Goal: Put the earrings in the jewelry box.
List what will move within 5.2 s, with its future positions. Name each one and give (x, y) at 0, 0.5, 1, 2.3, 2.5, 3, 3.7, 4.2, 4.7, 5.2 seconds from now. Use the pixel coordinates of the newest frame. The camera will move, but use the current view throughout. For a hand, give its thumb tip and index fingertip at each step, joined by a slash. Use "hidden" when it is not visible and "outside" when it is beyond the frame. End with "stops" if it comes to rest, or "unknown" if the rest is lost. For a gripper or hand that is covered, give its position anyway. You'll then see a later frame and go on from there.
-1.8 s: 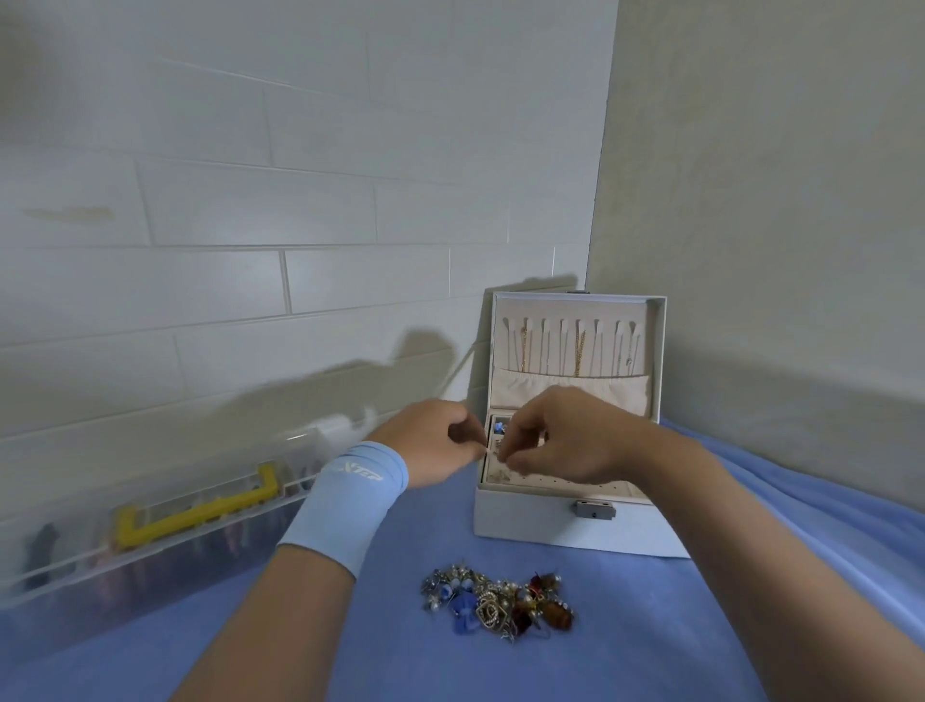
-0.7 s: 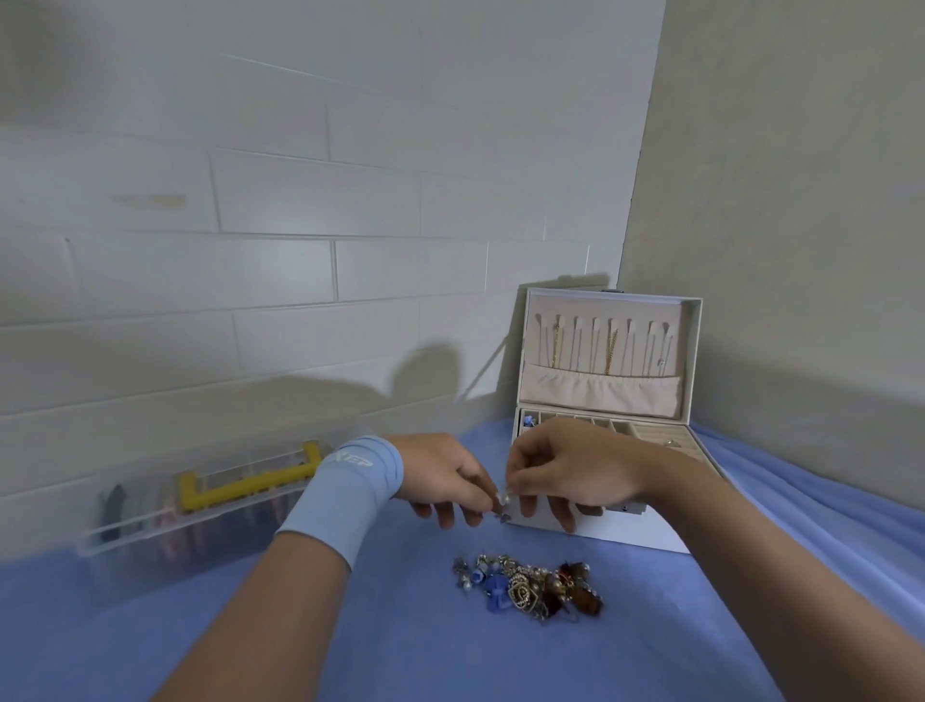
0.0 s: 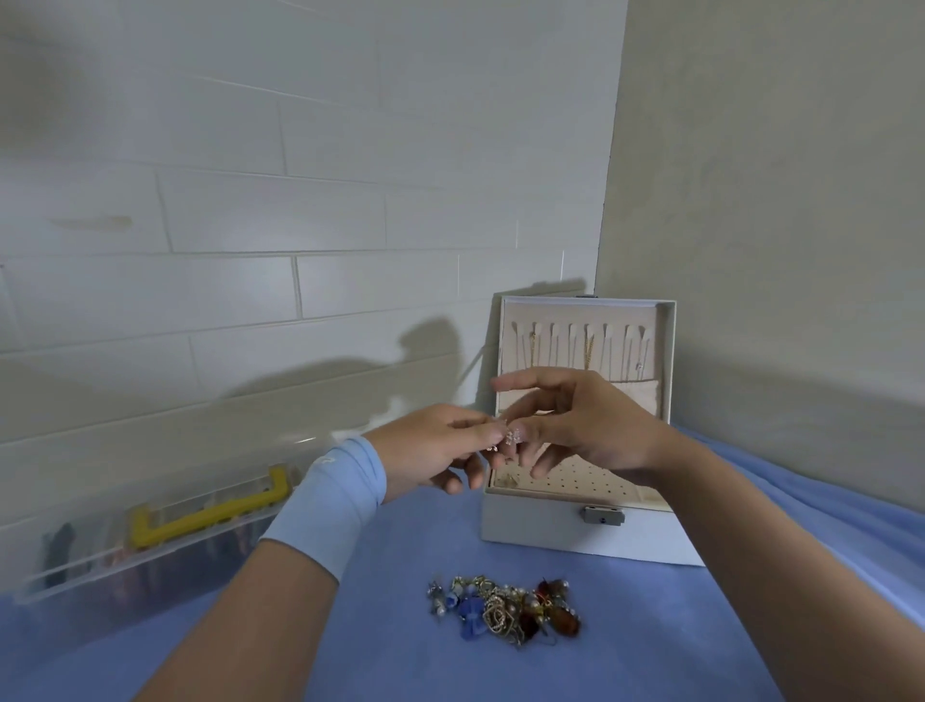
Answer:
small silver earring: (513, 436) (550, 397) (518, 417) hidden hidden hidden hidden hidden hidden hidden
small silver stud earring: (494, 444) (510, 392) (502, 408) (528, 384) (527, 413) (506, 431) (511, 439) hidden hidden hidden
left hand: (503, 431)/(512, 454) (511, 376)/(525, 396) (496, 399)/(517, 401) (523, 381)/(531, 384) (515, 417)/(518, 422) (492, 425)/(497, 422) (499, 433)/(511, 437) (478, 435)/(480, 430) (452, 573)/(454, 570) (457, 580)/(469, 577)
right hand: (514, 431)/(497, 403) (555, 388)/(556, 384) (522, 419)/(521, 420) (534, 388)/(533, 386) (530, 409)/(534, 413) (505, 425)/(515, 431) (527, 422)/(506, 435) (509, 429)/(503, 443) (473, 578)/(457, 579) (494, 533)/(479, 525)

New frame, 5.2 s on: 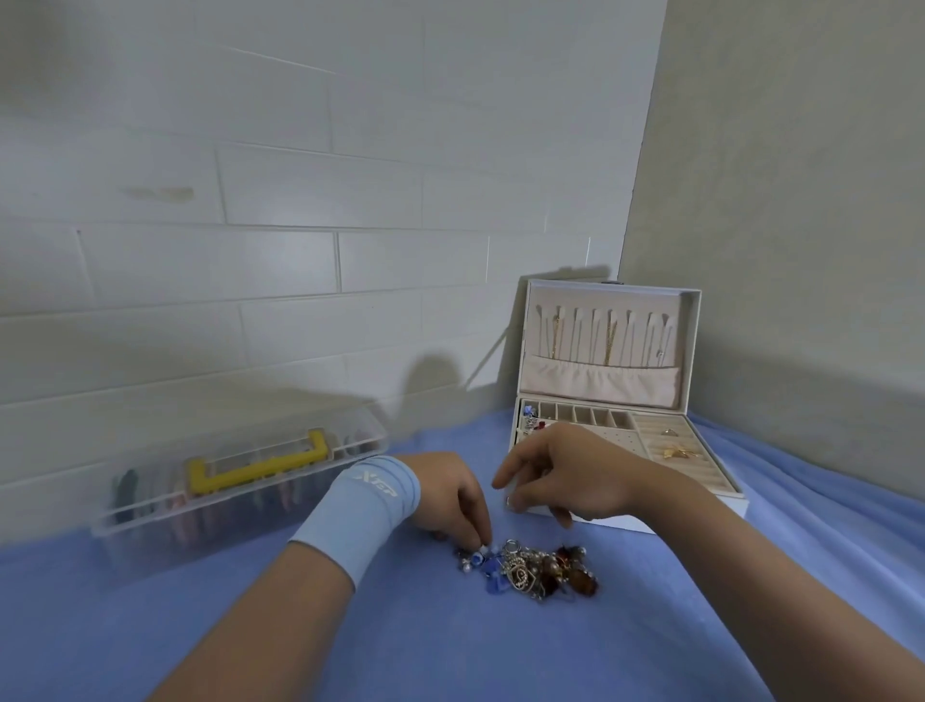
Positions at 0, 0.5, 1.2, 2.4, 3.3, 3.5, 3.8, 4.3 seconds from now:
small red stud earring: hidden hidden (519, 404) (556, 385) (554, 363) (557, 363) (555, 388) (547, 427)
left hand: (480, 542)/(491, 540) (475, 514)/(485, 509) (508, 389)/(525, 398) (556, 375)/(561, 379) (553, 365)/(556, 369) (552, 364)/(557, 367) (540, 388)/(550, 394) (543, 427)/(556, 419)
right hand: (517, 500)/(503, 493) (522, 535)/(510, 545) (573, 393)/(573, 396) (561, 388)/(558, 379) (556, 369)/(559, 363) (560, 369)/(558, 358) (562, 388)/(555, 389) (549, 420)/(547, 422)

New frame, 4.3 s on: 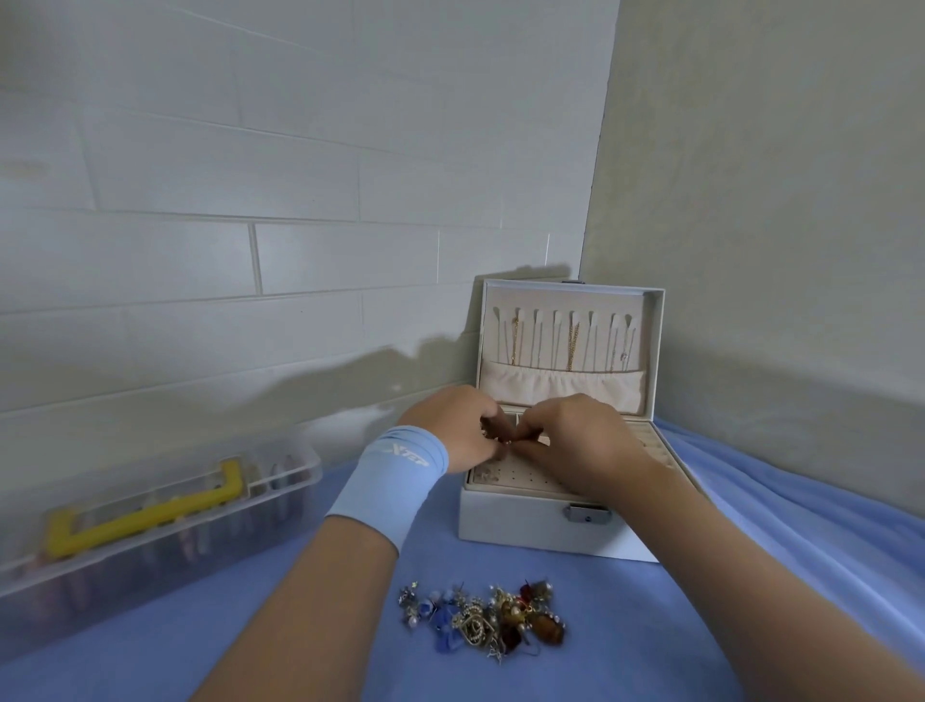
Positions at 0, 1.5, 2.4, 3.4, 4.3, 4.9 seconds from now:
gold stud earring: hidden hidden hidden (516, 506) (522, 405) (525, 433)
left hand: (503, 444)/(517, 433) (503, 441)/(508, 446) (526, 527)/(514, 503) (497, 495)/(508, 489) (499, 382)/(511, 386) (507, 396)/(513, 397)
right hand: (508, 435)/(507, 438) (520, 477)/(507, 479) (528, 511)/(533, 528) (531, 516)/(513, 516) (530, 407)/(524, 410) (529, 425)/(523, 428)

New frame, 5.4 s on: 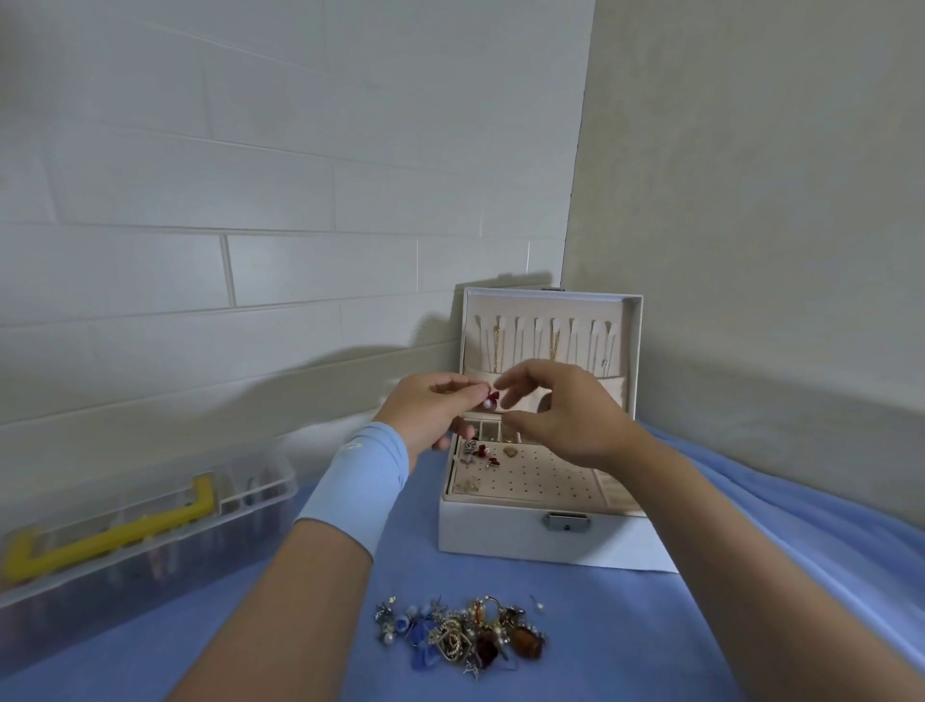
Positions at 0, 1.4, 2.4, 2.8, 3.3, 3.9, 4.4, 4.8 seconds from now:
red earring with pearl: (490, 400) (488, 438) (497, 447) stops
pearl stud earring: (539, 606) (539, 606) (539, 606) (539, 606) (530, 563) (579, 477) (583, 486) (585, 487)
gold stud earring: hidden hidden hidden hidden (521, 618) (524, 488) (539, 488) (545, 474)
left hand: (482, 389)/(489, 388) (485, 440)/(491, 435) (489, 425)/(491, 428) (499, 516)/(498, 519) (518, 605)/(528, 606) (512, 479)/(525, 472) (527, 483)/(540, 475) (532, 465)/(537, 467)
right hand: (504, 414)/(497, 392) (496, 428)/(490, 427) (516, 417)/(493, 429) (552, 588)/(518, 586) (546, 553)/(534, 562) (584, 480)/(576, 477) stops

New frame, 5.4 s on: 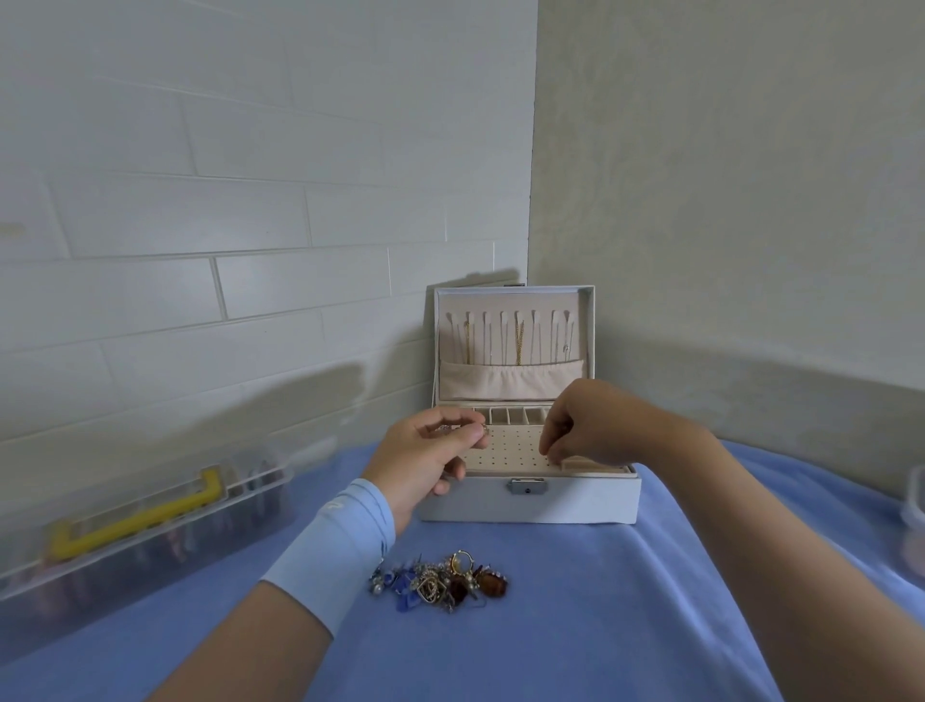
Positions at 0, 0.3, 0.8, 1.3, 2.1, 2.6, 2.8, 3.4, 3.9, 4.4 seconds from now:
amber drop earring: (491, 583) (491, 583) (491, 583) (491, 583) (491, 583) (491, 583) (491, 583) (492, 544) (470, 516) (486, 374)
gold hoop: (460, 560) (460, 560) (460, 560) (460, 560) (460, 560) (460, 560) (460, 560) (449, 530) (427, 506) (446, 395)
gold stud earring: (486, 431) (477, 421) (458, 413) (482, 395) (488, 432) stops
left hand: (475, 429)/(481, 422) (470, 418)/(478, 419) (455, 406)/(459, 407) (457, 406)/(468, 407) (479, 432)/(482, 433) (462, 424)/(464, 419) (455, 491)/(455, 492) (443, 522)/(440, 523) (424, 492)/(450, 502) (435, 382)/(455, 390)
right hand: (549, 455)/(540, 454) (546, 460)/(531, 450) (458, 421)/(460, 405) (489, 392)/(481, 392) (493, 424)/(491, 429) (482, 447)/(484, 457) (482, 565)/(491, 560) (503, 535)/(475, 536) (481, 521)/(478, 512) (497, 376)/(478, 375)

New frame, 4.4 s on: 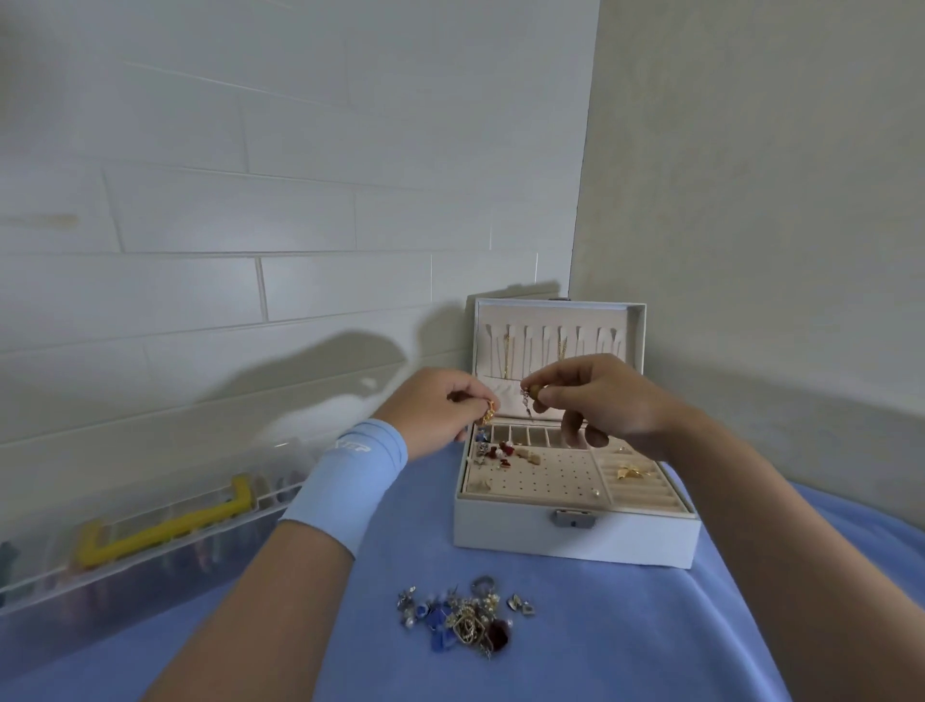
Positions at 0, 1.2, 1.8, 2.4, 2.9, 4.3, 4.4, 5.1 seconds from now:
amber drop earring: (533, 394) (540, 439) stops
gold hoop: (488, 412) (522, 400) (608, 423) (636, 477) (639, 489) hidden hidden (644, 490)
silver square earring: (526, 609) (526, 609) (526, 609) (526, 609) (526, 609) (526, 609) (522, 602) (513, 447)
left hand: (479, 399)/(501, 408) (520, 388)/(524, 389) (583, 412)/(591, 410) (630, 477)/(632, 472) (639, 490)/(648, 493) (518, 585)/(521, 582) (524, 597)/(527, 596) (509, 459)/(512, 442)
right hand: (545, 396)/(524, 393) (530, 400)/(520, 395) (608, 423)/(607, 417) (637, 486)/(642, 479) (638, 481)/(633, 483) (546, 528)/(526, 531) (548, 520)/(531, 521) (533, 430)/(531, 417)

